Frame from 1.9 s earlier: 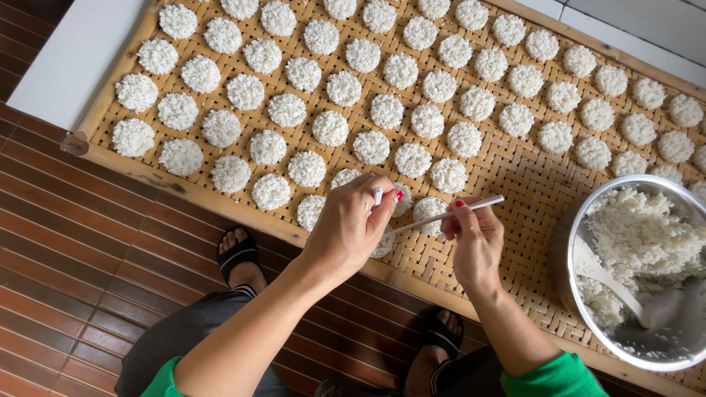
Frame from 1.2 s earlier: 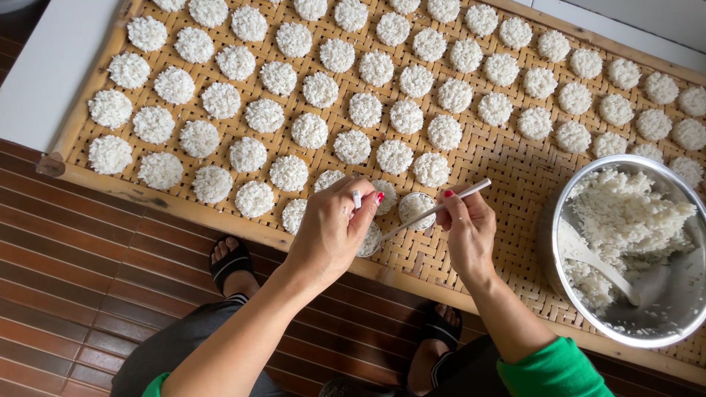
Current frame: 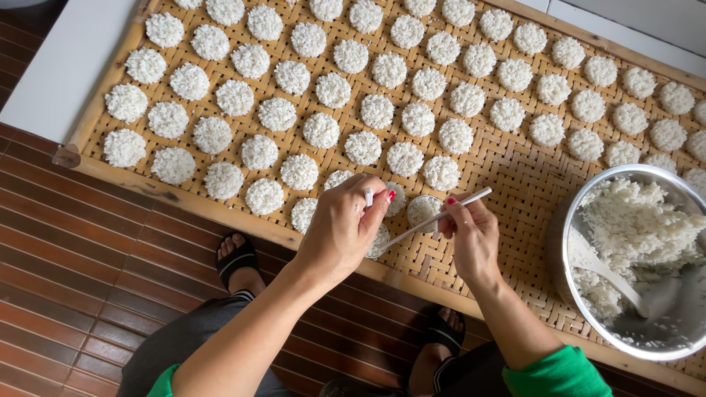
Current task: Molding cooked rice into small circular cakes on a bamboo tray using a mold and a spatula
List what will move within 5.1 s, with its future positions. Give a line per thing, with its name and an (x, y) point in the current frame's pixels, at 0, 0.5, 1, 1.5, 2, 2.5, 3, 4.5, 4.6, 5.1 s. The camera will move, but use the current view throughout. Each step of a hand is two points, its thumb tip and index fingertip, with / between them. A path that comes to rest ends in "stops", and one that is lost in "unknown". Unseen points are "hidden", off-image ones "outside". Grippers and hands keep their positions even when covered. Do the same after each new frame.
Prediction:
right hand: (455, 201)/(441, 209) (446, 200)/(432, 208) (443, 198)/(429, 206) (451, 197)/(436, 204) (450, 196)/(435, 204) (445, 198)/(430, 206) (465, 194)/(448, 203) (450, 207)/(433, 216) (443, 211)/(426, 218) (460, 200)/(445, 207)

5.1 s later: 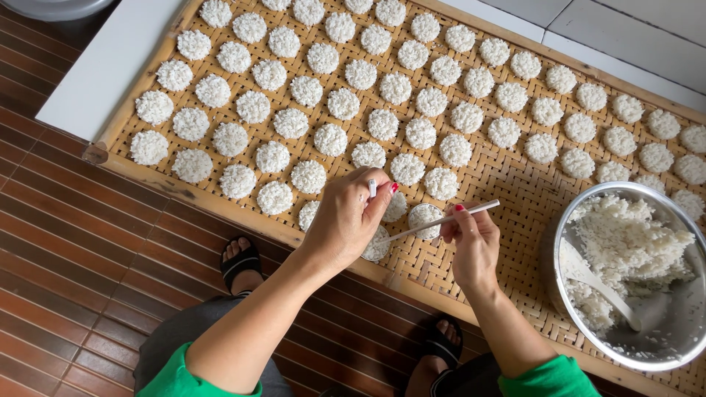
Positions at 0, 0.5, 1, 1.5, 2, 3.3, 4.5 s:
long pale pink chopstick: (439, 222) (424, 225) (428, 223) (436, 226) (447, 203) (412, 138) (410, 138)
left hand: (389, 186)/(386, 202) (388, 183)/(384, 200) (390, 185)/(384, 201) (386, 191)/(385, 202) (411, 227)/(402, 238) (383, 187)/(374, 203) (382, 189)/(370, 200)
right hand: (463, 206)/(449, 212) (434, 211)/(421, 222) (444, 210)/(430, 218) (452, 211)/(439, 220) (468, 204)/(453, 200) (412, 232)/(431, 199) (396, 242)/(391, 239)

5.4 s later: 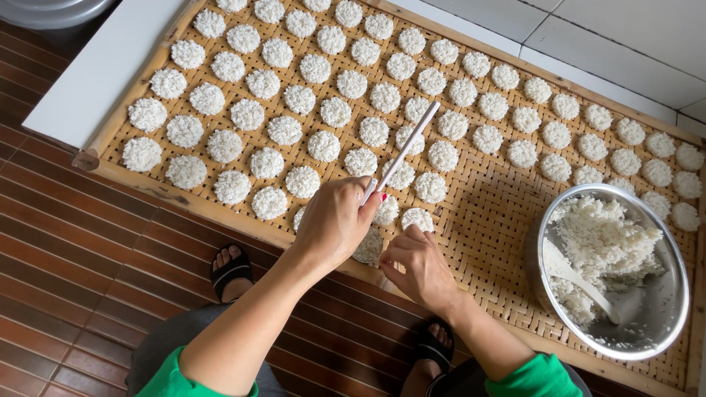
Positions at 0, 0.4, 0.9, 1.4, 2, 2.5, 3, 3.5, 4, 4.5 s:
white plastic stick: (368, 192) (370, 194) (372, 194) (380, 206) (389, 218) (388, 219) (386, 216) (397, 224) (407, 231) (420, 232)
long pale pink chopstick: (406, 148) (409, 151) (411, 152) (435, 231) (405, 271) (407, 268) (425, 248) (443, 267) (434, 206) (448, 208)
white rice spatula: (576, 280) (576, 280) (576, 280) (576, 280) (576, 280) (576, 280) (576, 280) (576, 280) (554, 269) (549, 267)
left hand: (376, 194)/(369, 206) (380, 194)/(371, 208) (380, 197)/(371, 208) (391, 248)/(382, 252) (392, 221)/(378, 235) (391, 224)/(379, 234) (387, 217)/(381, 229) (392, 248)/(399, 239) (422, 234)/(396, 251) (433, 240)/(408, 252)
right hand: (380, 262)/(383, 263) (372, 275)/(376, 270) (375, 272)/(380, 275) (432, 230)/(410, 237) (393, 273)/(387, 272) (394, 267)/(396, 273) (414, 244)/(398, 244) (421, 257)/(409, 249) (595, 297)/(577, 284) (556, 286)/(571, 275)

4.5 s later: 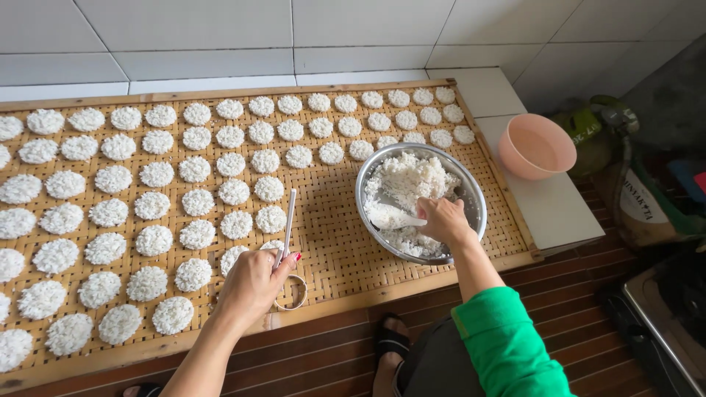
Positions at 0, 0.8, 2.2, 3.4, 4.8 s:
white plastic stick: (278, 259) (282, 258) (303, 253) (355, 255) (357, 258)
long pale pink chopstick: (289, 226) (293, 226) (310, 232) (367, 257) (359, 256)
white rice spatula: (402, 219) (397, 199) (437, 244) (399, 241) (397, 204)
left hand: (293, 259)/(278, 282) (294, 255)/(281, 285) (316, 250)/(309, 273) (372, 243)/(375, 252) (372, 247)/(359, 230)
right hand: (420, 229)/(422, 215) (417, 214)/(410, 210) (454, 242)/(454, 247) (418, 252)/(413, 252) (415, 210)/(406, 209)

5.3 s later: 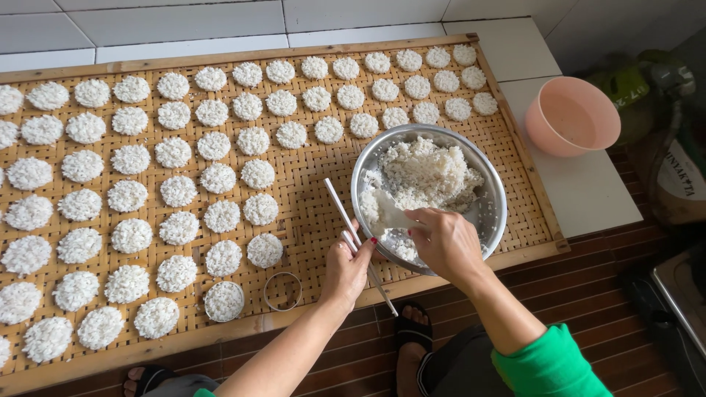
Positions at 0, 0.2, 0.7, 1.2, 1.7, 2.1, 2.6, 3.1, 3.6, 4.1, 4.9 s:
white plastic stick: (352, 245) (352, 245) (349, 247) (204, 267) (198, 301) (204, 306) (217, 309) (217, 313) (224, 321) (213, 314) (255, 286)
long pale pink chopstick: (361, 247) (362, 246) (351, 238) (143, 251) (147, 303) (169, 303) (188, 300) (209, 289) (213, 301) (189, 299) (258, 261)
white rice spatula: (399, 216) (408, 227) (416, 215) (355, 235) (300, 273) (301, 272) (298, 273) (294, 271) (285, 274) (343, 229) (407, 219)
left hand: (375, 241)/(360, 220) (375, 241)/(358, 221) (358, 225)/(361, 222) (186, 242)/(212, 237) (184, 284)/(205, 283) (202, 287)/(218, 295) (219, 289)/(230, 296) (231, 286)/(241, 295) (240, 291)/(247, 302) (220, 290)/(230, 295) (269, 269)/(272, 276)
right hand: (415, 234)/(408, 222) (424, 241)/(417, 226) (435, 228)/(432, 215) (380, 252)/(374, 233) (326, 282)/(312, 268) (323, 280)/(310, 269) (321, 279)/(308, 270) (319, 278)/(307, 270) (308, 284)/(303, 275) (368, 241)/(362, 231) (259, 297)/(242, 244)

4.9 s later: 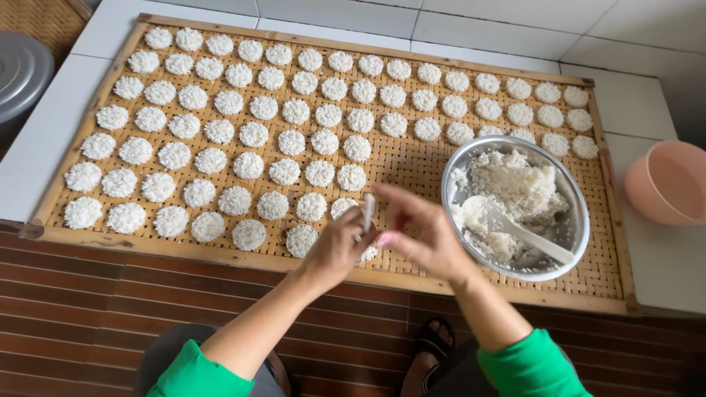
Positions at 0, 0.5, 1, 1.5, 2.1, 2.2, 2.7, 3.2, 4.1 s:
white plastic stick: (359, 237) (332, 228) (330, 230) (311, 225) (318, 228) (318, 228) (311, 219) (322, 227) (337, 234)
long pale pink chopstick: (367, 217) (416, 212) (402, 214) (384, 207) (395, 206) (395, 207) (387, 205) (387, 203) (401, 208)
left hand: (374, 227)/(374, 235) (349, 209)/(347, 214) (349, 215)/(348, 226) (327, 206)/(328, 220) (337, 209)/(337, 223) (337, 207)/(339, 224) (327, 201)/(328, 219) (334, 207)/(335, 222) (360, 217)/(352, 235)
right hand: (378, 238)/(374, 192) (424, 196)/(415, 210) (409, 206)/(400, 213) (392, 197)/(385, 203) (410, 189)/(398, 199) (411, 189)/(397, 200) (401, 189)/(389, 199) (399, 187)/(388, 199) (409, 192)/(399, 203)

